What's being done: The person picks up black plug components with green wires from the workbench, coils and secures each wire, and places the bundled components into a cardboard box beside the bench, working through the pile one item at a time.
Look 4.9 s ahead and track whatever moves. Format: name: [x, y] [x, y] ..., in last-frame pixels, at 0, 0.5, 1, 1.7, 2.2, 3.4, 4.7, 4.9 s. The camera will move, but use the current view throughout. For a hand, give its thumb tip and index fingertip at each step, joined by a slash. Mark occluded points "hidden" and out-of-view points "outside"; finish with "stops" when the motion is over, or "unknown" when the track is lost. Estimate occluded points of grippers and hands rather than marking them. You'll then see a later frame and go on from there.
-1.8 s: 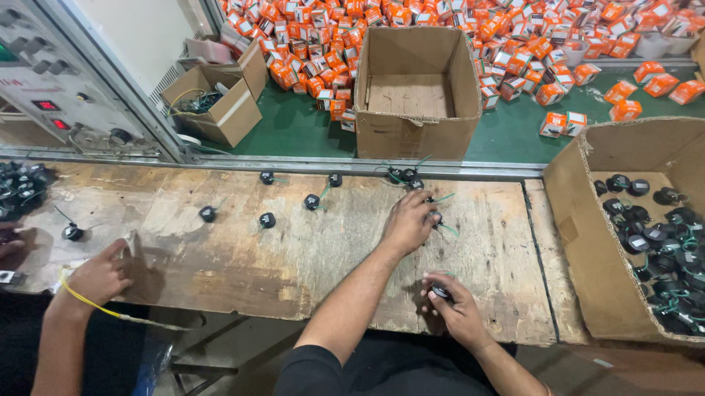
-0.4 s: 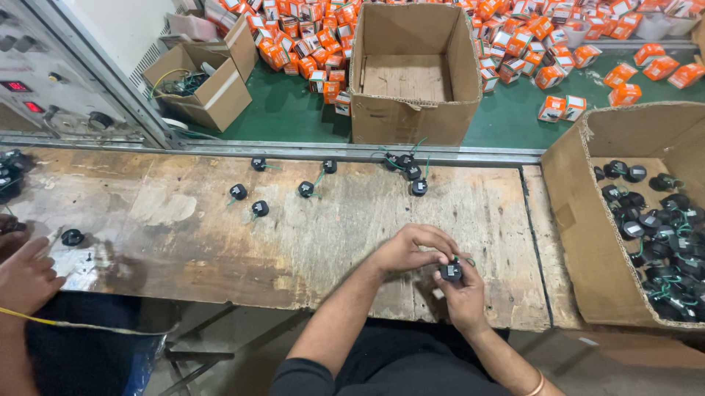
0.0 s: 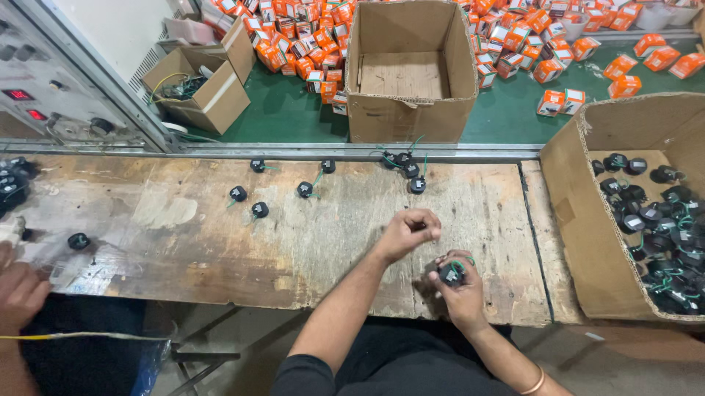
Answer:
black plug with green wire: [452, 273] [455, 280] [460, 281] [458, 283] [467, 283] [476, 263] [523, 304] [609, 321]
black plug with green wire: [416, 185] [414, 201] [451, 260] [446, 266] [451, 267] hidden hidden hidden
black plug with green wire: [411, 169] [411, 169] [411, 169] [411, 169] [411, 169] [452, 260] hidden hidden
left hand: [441, 231]/[432, 232] [424, 214]/[416, 195] [443, 246]/[447, 242] [453, 258]/[443, 248] [415, 205]/[409, 200] [460, 243]/[467, 229] [452, 228]/[443, 225] [455, 227]/[447, 224]
right hand: [430, 275]/[440, 266] [428, 279]/[438, 272] [436, 273]/[448, 250] [438, 275]/[449, 257] [442, 279]/[453, 257] [465, 269]/[466, 245] [501, 319]/[505, 284] [588, 337]/[574, 304]

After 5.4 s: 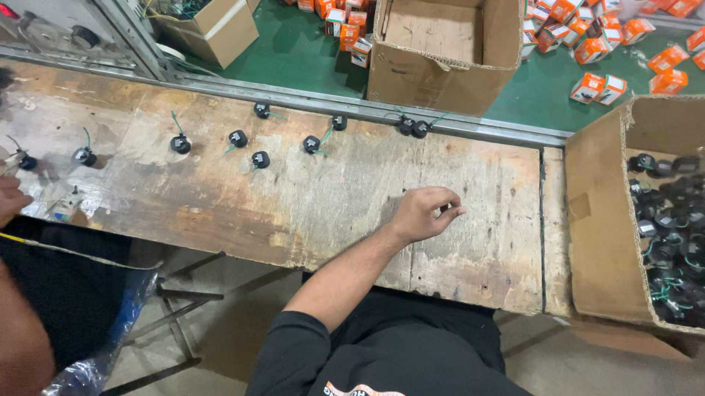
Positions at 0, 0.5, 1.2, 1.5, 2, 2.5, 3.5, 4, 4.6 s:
black plug with green wire: [260, 160] [260, 160] [260, 160] [260, 160] [260, 160] [368, 194] [418, 242] [450, 253] [446, 263]
black plug with green wire: [181, 144] [181, 144] [181, 144] [181, 144] [211, 125] [391, 135] hidden hidden hidden
left hand: [463, 210]/[456, 205] [462, 212]/[454, 206] [424, 175]/[420, 173] [374, 179]/[370, 171] [224, 110]/[179, 102] [399, 138]/[389, 121] [418, 235]/[420, 227] [434, 254]/[438, 246] [316, 149]/[288, 144]
right hand: [643, 264]/[638, 242] [546, 285]/[541, 264] [416, 304]/[408, 255] [417, 304]/[407, 254] [420, 296]/[400, 252] [420, 296]/[401, 253] [410, 271]/[424, 238] [430, 260]/[440, 239] [422, 267]/[432, 250]

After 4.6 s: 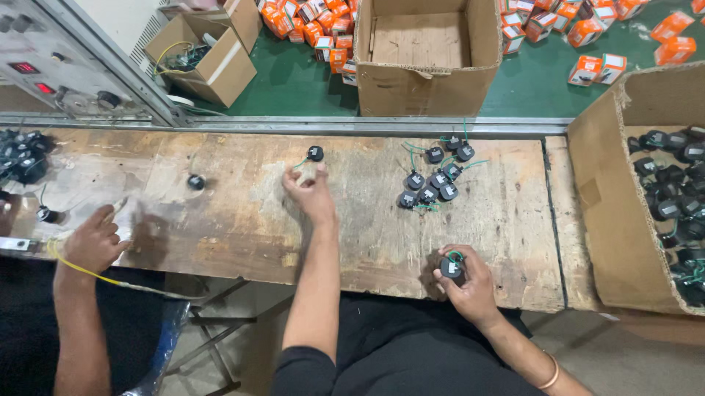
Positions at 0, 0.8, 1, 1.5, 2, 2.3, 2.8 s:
black plug with green wire: [196, 183] [196, 183] [260, 168] [359, 182] [461, 268] [457, 265] [451, 268]
left hand: [322, 168]/[295, 167] [361, 176]/[360, 165] [277, 160]/[244, 158] [358, 173]/[357, 165] [464, 261]/[469, 255] [450, 262]/[454, 255] [441, 240]/[434, 236]

